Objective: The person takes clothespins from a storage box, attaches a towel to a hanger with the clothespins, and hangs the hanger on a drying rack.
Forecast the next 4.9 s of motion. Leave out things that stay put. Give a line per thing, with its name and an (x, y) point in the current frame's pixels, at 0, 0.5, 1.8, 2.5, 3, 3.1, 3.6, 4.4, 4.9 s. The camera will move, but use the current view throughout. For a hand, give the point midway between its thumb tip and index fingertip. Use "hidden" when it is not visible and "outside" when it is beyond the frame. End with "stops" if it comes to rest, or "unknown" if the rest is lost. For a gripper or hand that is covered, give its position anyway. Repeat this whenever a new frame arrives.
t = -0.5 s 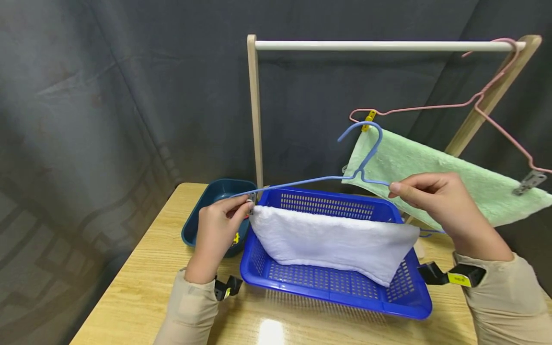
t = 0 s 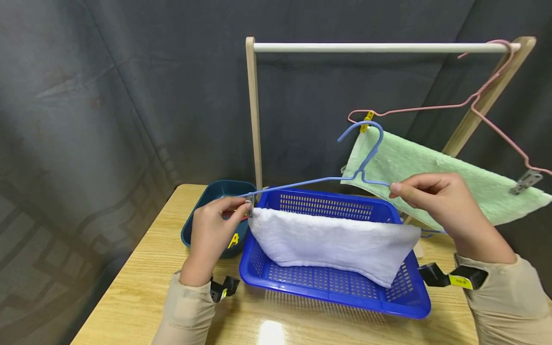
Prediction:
blue wire hanger: (342, 178) (345, 180) (343, 178) (338, 177) (338, 177) (338, 176) (349, 162) (360, 149) (359, 147)
white towel: (334, 243) (338, 243) (327, 249) (323, 250) (325, 246) (325, 244) (334, 236) (337, 228) (335, 227)
gray clothespin: (249, 205) (253, 206) (244, 211) (239, 207) (242, 206) (243, 206) (247, 194) (249, 181) (246, 180)
left hand: (250, 205) (236, 202) (237, 201) (233, 199) (236, 200) (235, 199) (226, 195) (235, 223) (239, 242)
right hand: (399, 190) (402, 192) (402, 195) (409, 204) (410, 197) (411, 195) (428, 188) (443, 176) (443, 175)

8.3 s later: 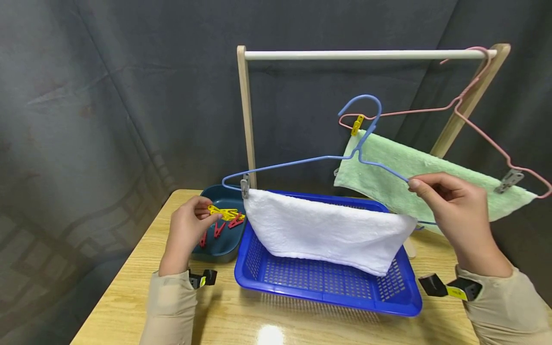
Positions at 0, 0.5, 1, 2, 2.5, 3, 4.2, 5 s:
blue wire hanger: (343, 158) (340, 160) (337, 162) (330, 166) (325, 167) (327, 165) (328, 163) (329, 158)
white towel: (326, 232) (326, 233) (324, 234) (327, 238) (324, 239) (325, 239) (319, 234) (314, 223)
gray clothespin: (245, 187) (244, 189) (242, 190) (239, 195) (235, 197) (235, 193) (235, 190) (234, 180)
yellow clothespin: (216, 212) (219, 211) (244, 213) (307, 221) (332, 200) (356, 197) (380, 206) (384, 215)
left hand: (216, 211) (219, 210) (245, 216) (315, 226) (340, 204) (364, 203) (389, 210) (394, 215)
right hand: (418, 183) (416, 184) (410, 185) (404, 189) (398, 188) (400, 186) stops

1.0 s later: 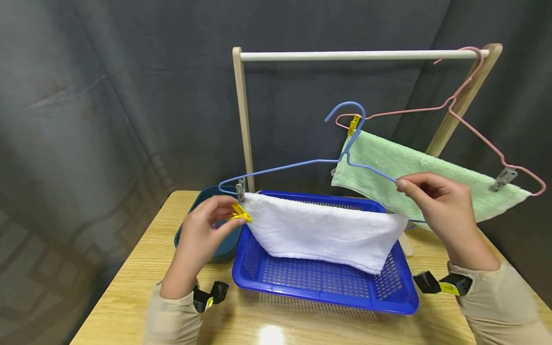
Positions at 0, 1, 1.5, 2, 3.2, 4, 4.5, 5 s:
blue wire hanger: (333, 161) (327, 166) (322, 166) (324, 164) (324, 162) (326, 157) (322, 156) (319, 157)
white towel: (321, 233) (324, 237) (320, 238) (321, 238) (316, 233) (311, 222) stops
gray clothespin: (240, 190) (237, 194) (232, 197) (233, 192) (233, 190) (232, 180) stops
yellow clothespin: (241, 213) (304, 220) (328, 199) (352, 196) (375, 205) (380, 214) stops
left hand: (242, 215) (311, 224) (336, 203) (360, 202) (385, 208) (390, 214) stops
right hand: (405, 184) (399, 187) (394, 186) (395, 185) (397, 184) (398, 182) (394, 182) (390, 180)

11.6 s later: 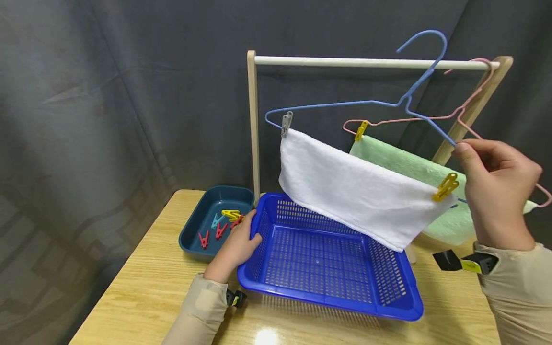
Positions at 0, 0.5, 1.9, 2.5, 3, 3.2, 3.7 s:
blue wire hanger: (388, 104) (390, 98) (383, 103) (378, 111) (378, 112) (379, 111) hidden
gray clothespin: (286, 124) (294, 114) (300, 116) (297, 126) (299, 125) (299, 125) hidden
yellow clothespin: (446, 187) (441, 181) (430, 182) (426, 185) (426, 186) (426, 185) hidden
right hand: (466, 142) (462, 134) (447, 137) (440, 144) stops

